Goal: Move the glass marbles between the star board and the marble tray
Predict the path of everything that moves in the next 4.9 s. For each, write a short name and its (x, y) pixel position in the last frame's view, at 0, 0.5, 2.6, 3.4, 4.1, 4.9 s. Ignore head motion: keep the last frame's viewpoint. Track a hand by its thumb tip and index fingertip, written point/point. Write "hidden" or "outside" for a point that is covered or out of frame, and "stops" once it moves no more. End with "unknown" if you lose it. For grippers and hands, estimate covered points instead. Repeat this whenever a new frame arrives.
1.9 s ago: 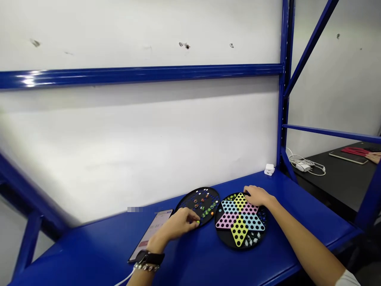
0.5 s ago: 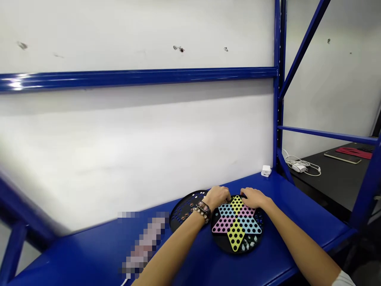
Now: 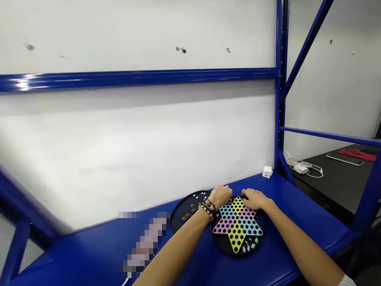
yellow glass marble: hidden hidden hidden (188, 225) (207, 199) (223, 198)

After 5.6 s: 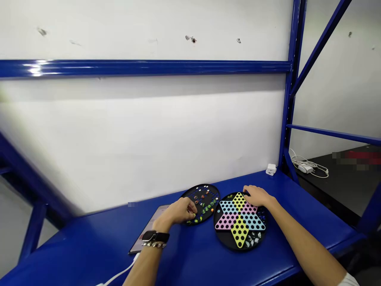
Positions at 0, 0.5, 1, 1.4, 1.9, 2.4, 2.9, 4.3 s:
yellow glass marble: (195, 214) (214, 193) (226, 198) (228, 198) hidden hidden hidden hidden
yellow glass marble: hidden hidden hidden hidden (193, 215) (191, 215) (227, 192) (226, 200)
left hand: (190, 217)/(196, 216) (210, 195)/(216, 195) (223, 197)/(227, 201) (227, 198)/(230, 199) (189, 207)/(191, 207) (183, 219)/(188, 215) (224, 193)/(228, 193) (222, 199)/(227, 201)

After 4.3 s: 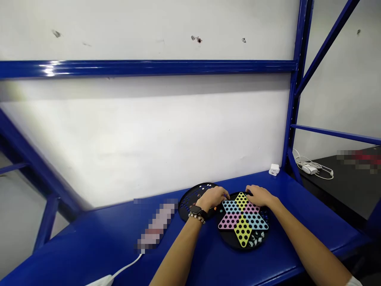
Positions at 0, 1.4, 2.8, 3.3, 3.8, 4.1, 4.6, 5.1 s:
blue glass marble: hidden hidden hidden (249, 197) (256, 175) (248, 190) (246, 196) (255, 179)

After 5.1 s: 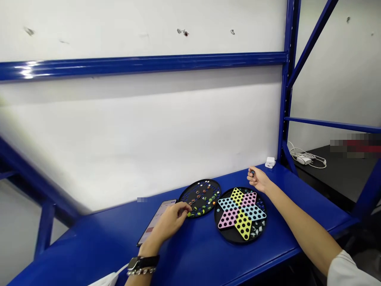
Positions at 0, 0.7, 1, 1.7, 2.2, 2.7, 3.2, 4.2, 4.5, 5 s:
left hand: (187, 210)/(191, 213) (207, 201)/(211, 195) (222, 208)/(224, 206) (184, 192)/(186, 191) (182, 194)/(187, 190) (235, 192)/(238, 185) (229, 189)/(231, 190) (187, 190)/(188, 190) (189, 178)/(192, 178) (218, 176)/(220, 177)
right hand: (249, 167)/(251, 170) (229, 186)/(230, 190) (216, 206)/(220, 210) (220, 196)/(221, 195) (221, 195)/(223, 195) (226, 184)/(229, 187) (230, 186)/(227, 186) (232, 179)/(233, 174) (240, 179)/(237, 179) (242, 189)/(239, 191)

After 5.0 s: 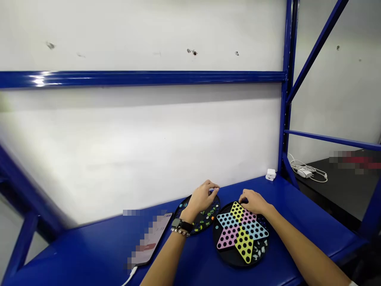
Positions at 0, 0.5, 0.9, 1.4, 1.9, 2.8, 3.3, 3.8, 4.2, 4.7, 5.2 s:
left hand: (218, 188)/(220, 189) (225, 194)/(226, 195) (224, 194)/(224, 198) (242, 203)/(245, 203) (251, 205)/(251, 209) (232, 193)/(229, 196) (177, 210)/(175, 213) (180, 212)/(179, 211) (186, 208)/(185, 207) (184, 211)/(185, 207) (211, 189)/(210, 185)
right hand: (243, 203)/(239, 205) (245, 204)/(240, 204) (245, 205)/(245, 208) (246, 194)/(245, 194) (251, 180)/(251, 181) (249, 180)/(250, 183) (250, 180)/(250, 182) (251, 179)/(251, 181) (250, 179)/(251, 182) (250, 179)/(250, 182) (242, 185)/(243, 191)

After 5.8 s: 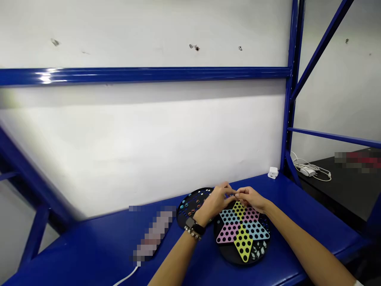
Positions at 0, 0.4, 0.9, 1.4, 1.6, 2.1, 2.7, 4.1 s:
blue glass marble: hidden hidden (190, 198) (191, 195) (193, 195) (210, 189) (252, 203) hidden
left hand: (235, 195)/(237, 195) (189, 193)/(189, 191) (189, 198)/(190, 199) (190, 196)/(190, 197) (192, 197)/(193, 198) (210, 189)/(211, 190) (254, 204)/(251, 201) (194, 195)/(194, 195)
right hand: (235, 194)/(236, 199) (236, 192)/(235, 195) (237, 191)/(237, 194) (238, 191)/(238, 194) (238, 190)/(237, 194) (242, 184)/(244, 189) (247, 178)/(249, 185) (245, 182)/(247, 188)

